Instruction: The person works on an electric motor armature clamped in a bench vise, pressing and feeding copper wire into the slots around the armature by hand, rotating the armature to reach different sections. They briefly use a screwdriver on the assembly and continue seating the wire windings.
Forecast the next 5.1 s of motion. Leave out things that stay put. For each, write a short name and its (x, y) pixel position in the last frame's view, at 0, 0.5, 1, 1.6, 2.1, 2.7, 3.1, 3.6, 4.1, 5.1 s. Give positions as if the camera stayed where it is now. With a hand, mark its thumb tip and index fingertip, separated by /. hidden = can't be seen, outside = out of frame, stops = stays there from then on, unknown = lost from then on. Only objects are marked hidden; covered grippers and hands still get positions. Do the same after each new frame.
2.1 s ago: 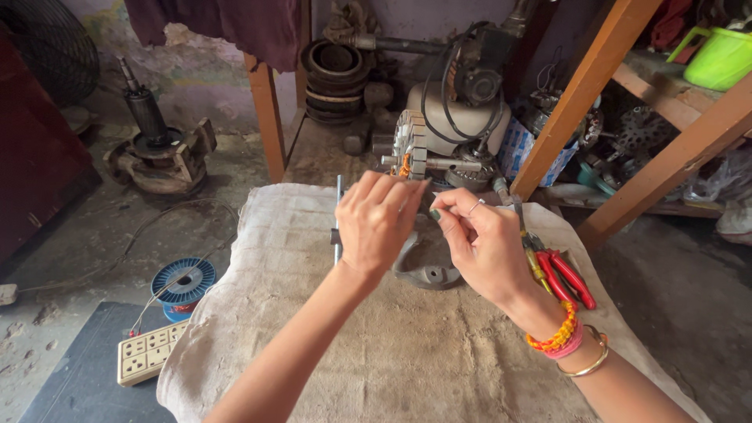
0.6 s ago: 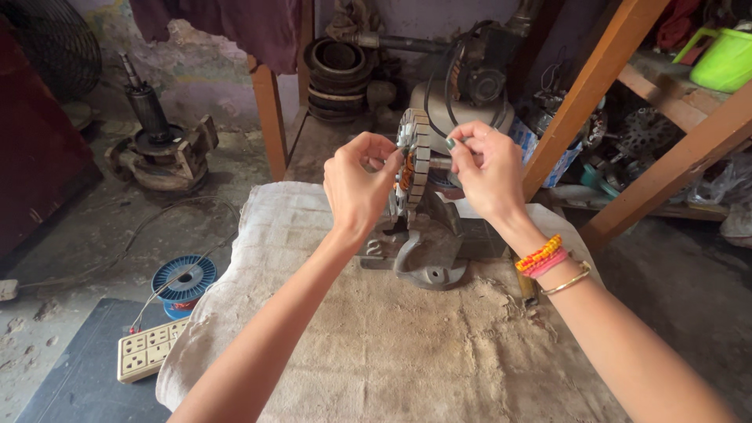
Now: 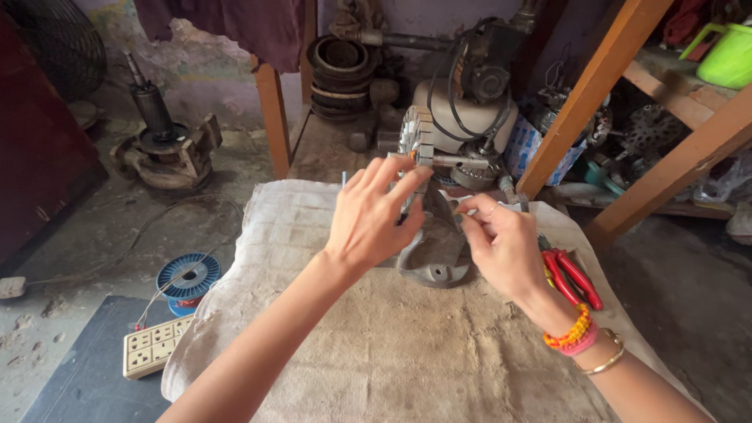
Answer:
thin copper wire: (447, 204) (433, 196) (439, 164) (434, 150) (434, 156) (437, 157) (426, 156) (427, 148) (431, 166) (415, 152)
left hand: (418, 203)/(425, 171) (431, 173)/(407, 154) (428, 165)/(407, 173) (426, 161)/(411, 176) (424, 174)/(411, 184) (418, 172)/(406, 181) (399, 162)/(397, 167) (397, 155)/(391, 153) (389, 160)/(387, 141) (402, 163)/(396, 167)
right hand: (464, 220)/(460, 215) (443, 218)/(440, 214) (459, 166)/(459, 162) (452, 145)/(453, 137) (450, 153)/(451, 146) (456, 158)/(455, 151) (444, 155)/(442, 149) (453, 145)/(450, 140) (472, 173)/(452, 168) (434, 146)/(426, 139)

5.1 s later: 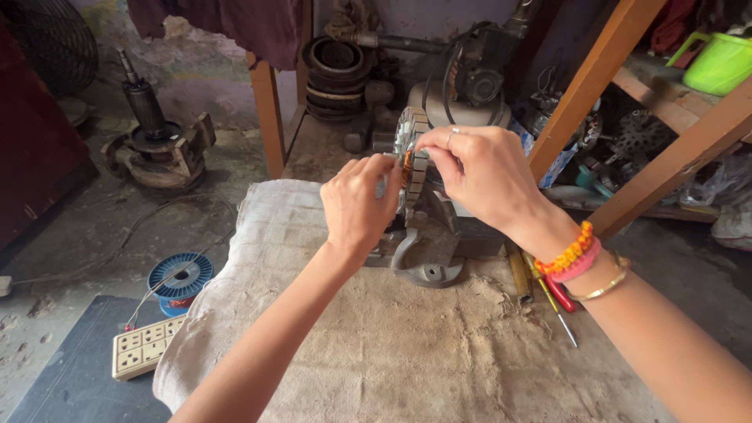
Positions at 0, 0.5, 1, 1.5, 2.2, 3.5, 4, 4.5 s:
thin copper wire: (410, 153) (422, 144) (424, 152) (427, 187) (408, 147) (419, 170) (442, 164) (447, 199)
left hand: (397, 164)/(391, 168) (395, 153)/(392, 153) (391, 155)/(389, 146) (412, 201)/(397, 158) (393, 158)/(389, 162) (424, 173)/(413, 159) (433, 171)/(413, 155) (419, 193)/(408, 143)
right hand: (429, 147)/(421, 140) (454, 145)/(444, 141) (461, 157)/(445, 150) (447, 194)/(434, 184) (427, 132)/(417, 128) (434, 165)/(425, 159) (472, 167)/(459, 160) (484, 212)/(473, 207)

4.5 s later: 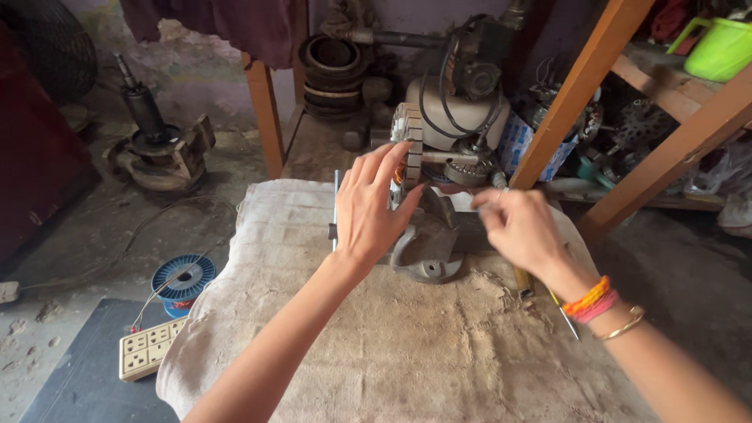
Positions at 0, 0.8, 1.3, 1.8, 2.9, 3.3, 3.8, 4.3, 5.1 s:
yellow-handled screwdriver: (557, 301) (534, 267) (618, 166) (518, 242) (482, 212) (514, 183) (521, 176) (570, 187) (539, 266)
thin copper wire: (447, 195) (391, 221) (393, 225) (395, 226) (397, 229) (400, 232) stops
left hand: (417, 189)/(405, 139) (384, 265)/(383, 262) (383, 273)/(386, 262) (385, 274)/(386, 262) (387, 273)/(386, 261) (388, 272)/(388, 260) (390, 271)/(390, 258) (393, 270)/(393, 257) (391, 270)/(390, 264)
right hand: (484, 207)/(473, 201) (543, 302)/(555, 307) (535, 212)/(528, 207) (441, 199)/(443, 189) (435, 181)/(434, 168) (439, 172)/(439, 166) (440, 167)/(443, 160) (543, 231)/(546, 233) (436, 159)/(428, 156)

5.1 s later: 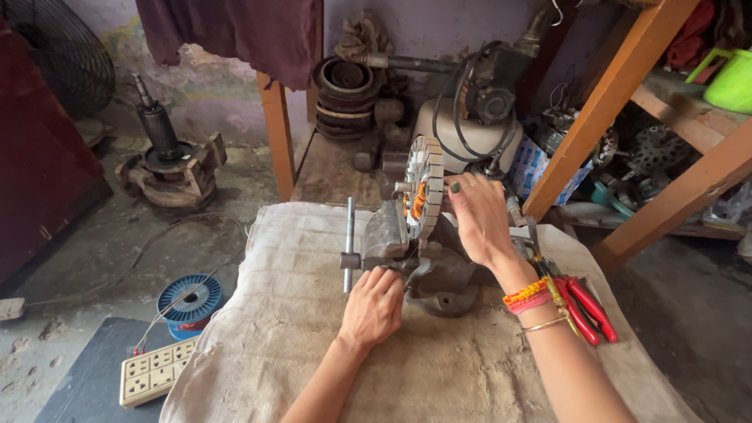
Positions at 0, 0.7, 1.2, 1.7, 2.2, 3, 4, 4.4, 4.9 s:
thin copper wire: (414, 258) (410, 259) (412, 257) (415, 256) (430, 263) (432, 257) (423, 205) (405, 193) (369, 184)
left hand: (400, 295)/(400, 288) (397, 290)/(396, 286) (397, 289)/(397, 284) (400, 299)/(401, 295) (432, 346)/(434, 341) (372, 216)/(396, 211) (416, 216)/(418, 202) (379, 195)/(384, 185) (353, 177)/(365, 173)
right hand: (450, 184)/(441, 181) (441, 186)/(436, 181) (444, 179)/(439, 186) (441, 195)/(435, 178) (445, 228)/(438, 191) (433, 249)/(431, 238) (452, 240)/(428, 198) (468, 226)/(444, 195) (393, 250)/(368, 242)

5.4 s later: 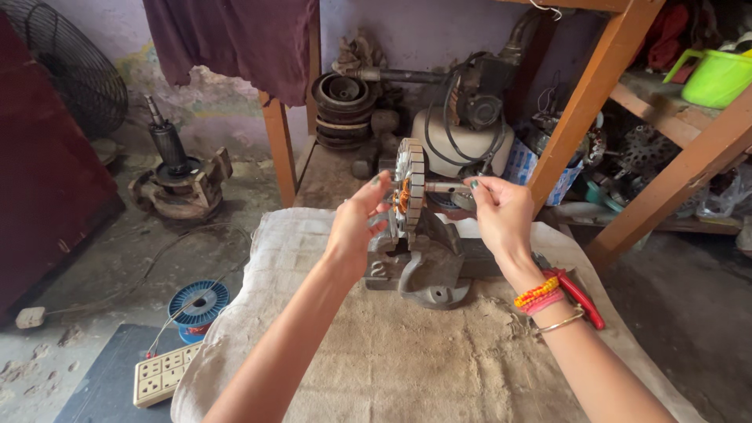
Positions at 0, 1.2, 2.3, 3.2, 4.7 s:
thin copper wire: (444, 186) (438, 190) (444, 221) (462, 227) (409, 240)
left hand: (378, 186)/(389, 177) (404, 195)/(399, 197) (447, 202)/(432, 155) (444, 196)/(444, 192) (398, 312)/(407, 300)
right hand: (475, 185)/(466, 182) (480, 197)/(479, 185) (463, 248)/(462, 229) (486, 242)/(489, 230) (422, 192)/(416, 188)

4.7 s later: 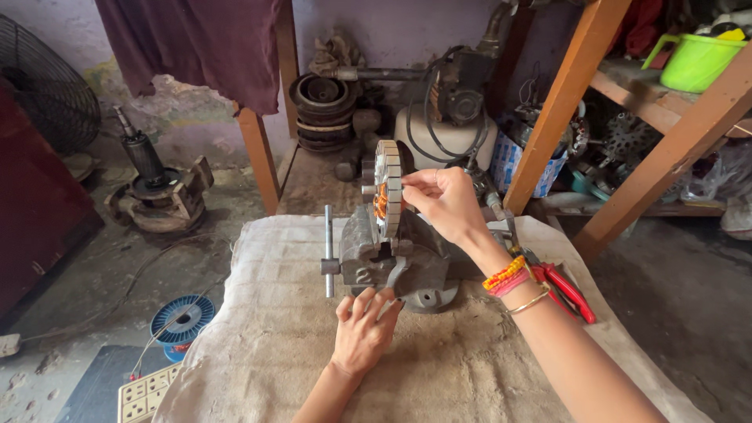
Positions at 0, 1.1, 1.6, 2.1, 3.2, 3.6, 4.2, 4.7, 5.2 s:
yellow-handled screwdriver: (518, 256) (535, 278) (549, 268) (533, 241) (453, 268) (503, 233) (461, 256) (541, 213) (485, 249)
thin copper wire: (397, 241) (399, 268) (402, 265) (403, 264) (404, 262) (403, 263) (401, 262) (401, 267) (399, 268)
right hand: (406, 191)/(401, 188) (539, 307)/(546, 308) (561, 302)/(568, 299) (463, 212)/(459, 204) (427, 222)/(424, 209) (447, 210)/(443, 197) (429, 217)/(424, 204) (463, 196)/(457, 188) (446, 219)/(439, 208)

